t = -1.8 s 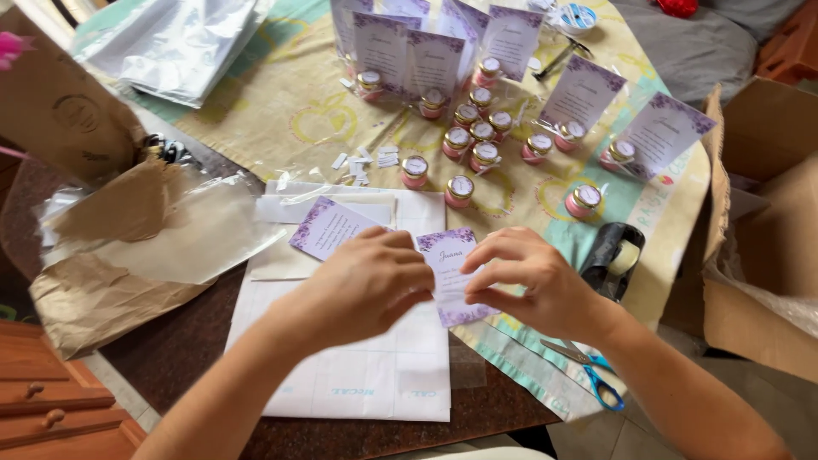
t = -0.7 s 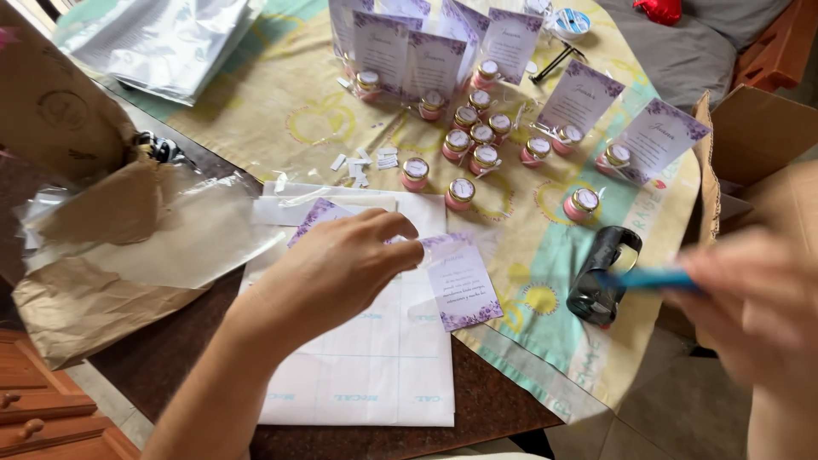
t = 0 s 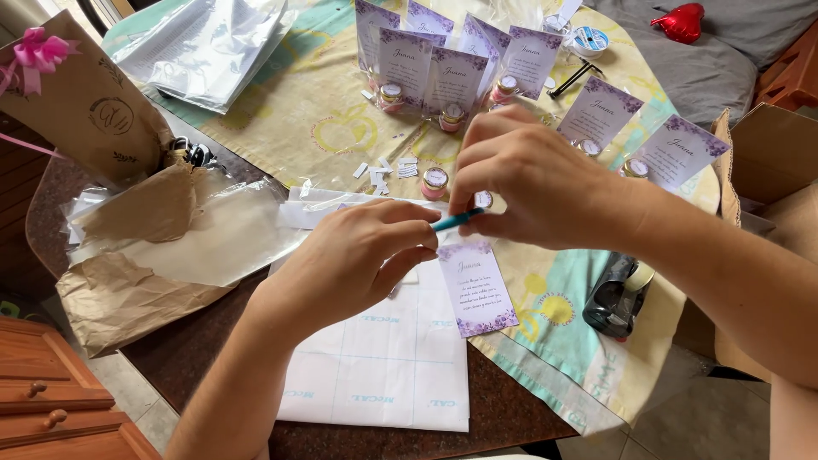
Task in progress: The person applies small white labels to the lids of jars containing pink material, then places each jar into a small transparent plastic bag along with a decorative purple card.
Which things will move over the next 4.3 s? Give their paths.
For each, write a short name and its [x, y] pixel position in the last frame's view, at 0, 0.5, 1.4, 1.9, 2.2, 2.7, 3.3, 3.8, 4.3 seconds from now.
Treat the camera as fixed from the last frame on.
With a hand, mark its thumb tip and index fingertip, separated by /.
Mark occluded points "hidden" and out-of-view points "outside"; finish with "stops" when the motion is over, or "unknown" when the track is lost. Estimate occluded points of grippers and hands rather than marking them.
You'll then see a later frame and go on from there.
blue-handled scissors: [454, 221] [455, 234] [492, 274] [488, 224] [574, 243] [562, 264] stops
pink jar with gold lid: hidden hidden hidden hidden hidden [598, 216] [532, 259] [496, 280] [499, 284]
small transparent plastic bag: [432, 264] [442, 259] [481, 264] [448, 286] [436, 285] [433, 290] [465, 259] [505, 220] [507, 222]
left hand: [437, 254]/[433, 251] [447, 230]/[446, 226] [479, 273]/[496, 244] [433, 277]/[417, 286] [425, 267]/[406, 272] [427, 263]/[401, 274] [456, 280]/[463, 249] [505, 278]/[500, 253] [506, 274]/[501, 255]
right hand: [456, 239]/[461, 220] [455, 234]/[450, 226] [485, 259]/[489, 246] [493, 228]/[487, 221] [567, 205]/[559, 208] [613, 235]/[595, 201] [547, 266]/[521, 239] [559, 272]/[555, 248] [527, 325]/[538, 287]

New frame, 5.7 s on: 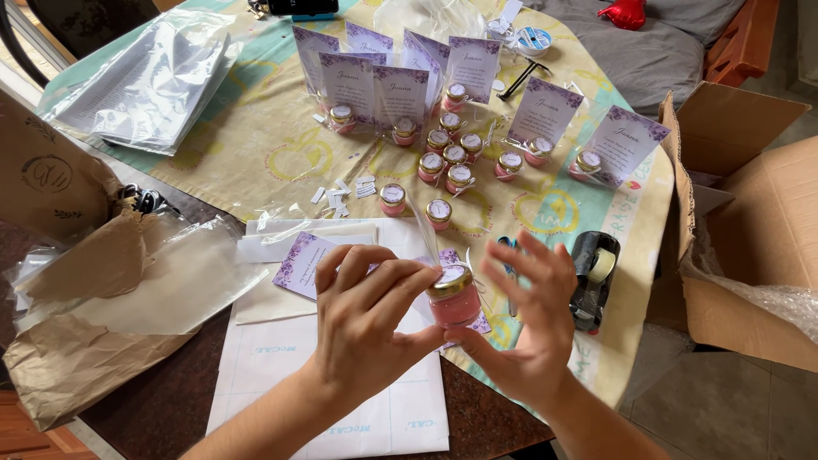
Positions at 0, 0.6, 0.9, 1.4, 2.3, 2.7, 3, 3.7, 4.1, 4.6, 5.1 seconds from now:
pink jar with gold lid: [454, 295] [464, 311] [463, 310] [457, 301] [455, 302] [452, 301] [460, 305] [456, 320] [458, 322] [456, 318] [450, 306]
small transparent plastic bag: [426, 236] [449, 241] [443, 244] [434, 242] [434, 242] [434, 244] [441, 250] [478, 263] [485, 268] [475, 264] [464, 253]
left hand: [462, 301]/[436, 277] [467, 310]/[450, 287] [454, 296]/[448, 285] [446, 292]/[443, 281] [448, 292]/[440, 282] [449, 293]/[437, 282] [471, 308]/[447, 281] [465, 318]/[461, 291] [470, 318]/[463, 297] [471, 320]/[458, 294] [471, 317]/[451, 279]
right hand: [449, 329]/[484, 269] [457, 351]/[490, 297] [460, 350]/[491, 314] [446, 333]/[484, 308] [444, 335]/[481, 307] [443, 324]/[463, 313] [488, 355]/[517, 291] [500, 358]/[499, 318] [478, 331]/[487, 322] [479, 320]/[487, 320] [475, 318]/[471, 307]

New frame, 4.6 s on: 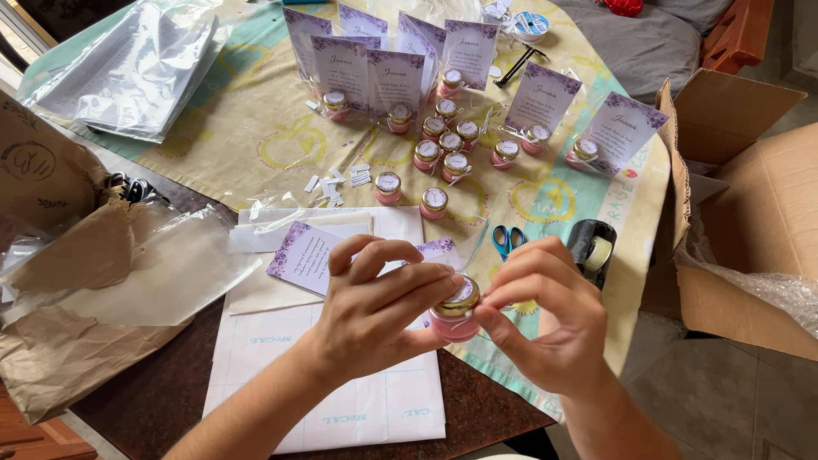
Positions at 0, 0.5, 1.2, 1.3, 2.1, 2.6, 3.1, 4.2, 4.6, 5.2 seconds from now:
pink jar with gold lid: [454, 308] [448, 296] [440, 286] [441, 299] [459, 264] [443, 265] [517, 193] [422, 201] [382, 225] [384, 217]
small transparent plastic bag: [473, 253] [462, 242] [444, 232] [440, 239] [435, 211] [409, 271] [420, 243] [374, 240] [375, 263] [383, 262]
left hand: [469, 310]/[455, 283] [469, 307]/[448, 269] [456, 300]/[444, 257] [456, 309]/[448, 272] [459, 293]/[429, 224] [451, 294]/[431, 266] [408, 258]/[405, 237] [363, 258]/[349, 268] [360, 285]/[359, 280] [367, 266]/[362, 261]
right hand: [477, 310]/[485, 310] [473, 308]/[469, 297] [485, 316]/[489, 288] [522, 258]/[507, 260] [462, 271]/[464, 227] [441, 278]/[441, 245] [546, 214]/[527, 170] [440, 222]/[434, 183] [395, 247]/[382, 212] [379, 238]/[373, 209]

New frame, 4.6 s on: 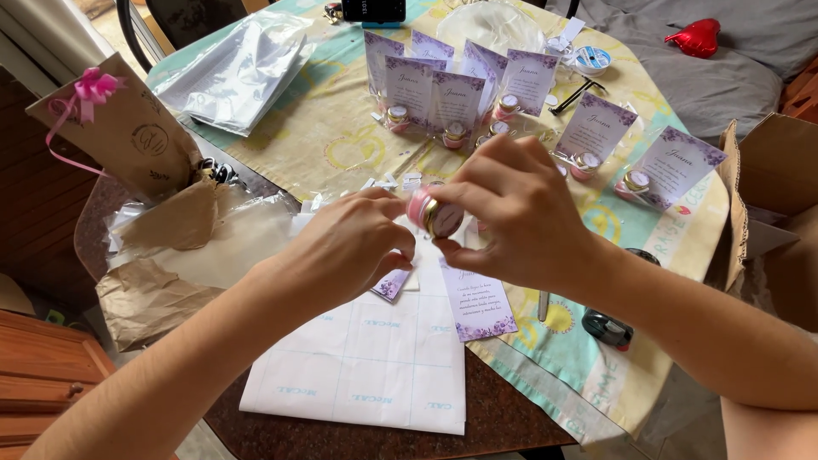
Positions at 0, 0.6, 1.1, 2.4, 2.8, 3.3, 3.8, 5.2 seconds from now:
pink jar with gold lid: [435, 211] [433, 212] [417, 243] [414, 258] [409, 267] [406, 283] [410, 297] [417, 317]
small transparent plastic bag: [422, 249] [429, 248] [421, 254] [417, 260] [413, 270] [416, 279] [417, 286] [416, 305]
left hand: [406, 266]/[406, 263] [415, 250]/[411, 244] [438, 235]/[438, 183] [423, 290]/[414, 251] [416, 267]/[419, 264] [416, 274]/[420, 276] [413, 269]/[430, 272] [409, 349]/[423, 278]
right hand: [443, 233]/[436, 199] [427, 230]/[425, 204] [419, 247]/[416, 234] [416, 264]/[414, 248] [403, 209]/[401, 227] [420, 287]/[417, 275] [424, 290]/[426, 286] [436, 308]/[433, 305]

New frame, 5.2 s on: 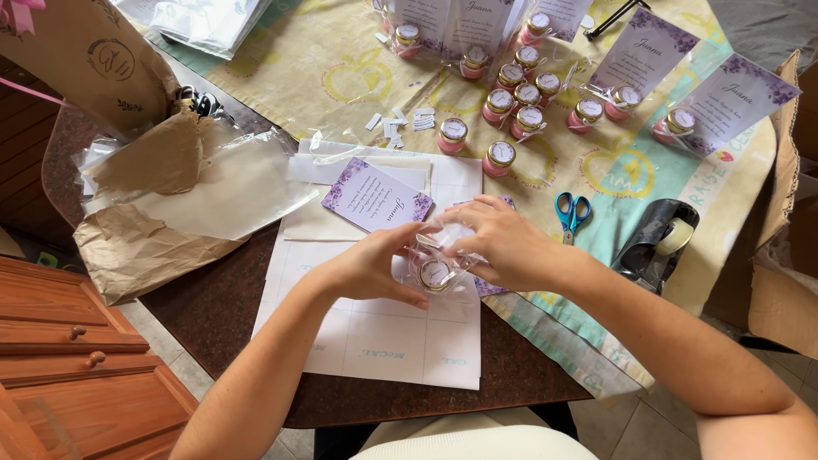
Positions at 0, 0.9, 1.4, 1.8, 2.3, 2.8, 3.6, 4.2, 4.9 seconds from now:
pink jar with gold lid: [435, 275] [430, 260] [427, 279] [428, 280] [418, 266] [423, 273] [435, 272] stops
small transparent plastic bag: [433, 262] [442, 250] [435, 263] [437, 265] [433, 260] [438, 258] [455, 254] stops
left hand: [427, 309]/[442, 232] [443, 286]/[440, 239] [429, 241]/[441, 254] [432, 297]/[427, 252] [429, 299]/[427, 263] [425, 302]/[434, 259] [424, 306]/[436, 253] [429, 275]/[431, 198] [418, 238]/[435, 209]
right hand: [455, 265]/[452, 261] [438, 275]/[432, 257] [431, 274]/[423, 274] [436, 311]/[437, 273] [418, 286]/[435, 264] [464, 283]/[480, 268] [495, 238]/[506, 232] [504, 236]/[510, 241] [504, 219]/[487, 201]

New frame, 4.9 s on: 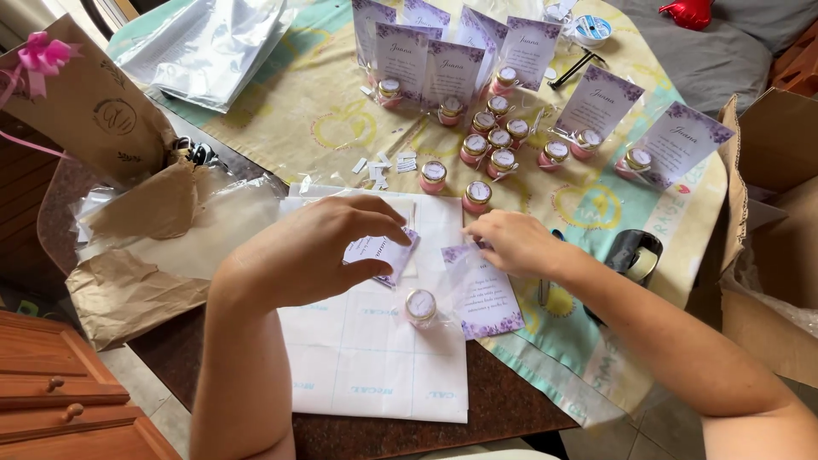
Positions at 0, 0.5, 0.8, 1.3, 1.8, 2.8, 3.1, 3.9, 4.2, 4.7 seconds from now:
pink jar with gold lid: [421, 308] [421, 308] [421, 308] [421, 308] [421, 308] [421, 308] [409, 295] [396, 296] stops
purple floral card: [483, 291] [482, 305] [497, 237] [385, 244] hidden [314, 291] [341, 289] [367, 281] [354, 282] [389, 292]
small transparent plastic bag: [436, 290] [436, 290] [423, 279] [419, 278] [418, 282] [415, 287] [420, 283] [414, 278] stops
left hand: [396, 274]/[411, 247] [382, 272]/[388, 257] [373, 243]/[383, 252] [375, 246]/[380, 247] [381, 247]/[380, 249] [382, 243]/[393, 253] [379, 254]/[390, 263] [378, 247]/[383, 248] [383, 251]/[387, 252] [392, 305]/[406, 263]
right hand: [482, 253]/[466, 237] [484, 275]/[486, 254] [577, 205]/[561, 201] [536, 200]/[537, 198] [453, 251]/[449, 250] [437, 350]/[444, 346] [418, 350]/[420, 298] [410, 302]/[409, 284] [429, 301]/[436, 276] [442, 266]/[444, 269]

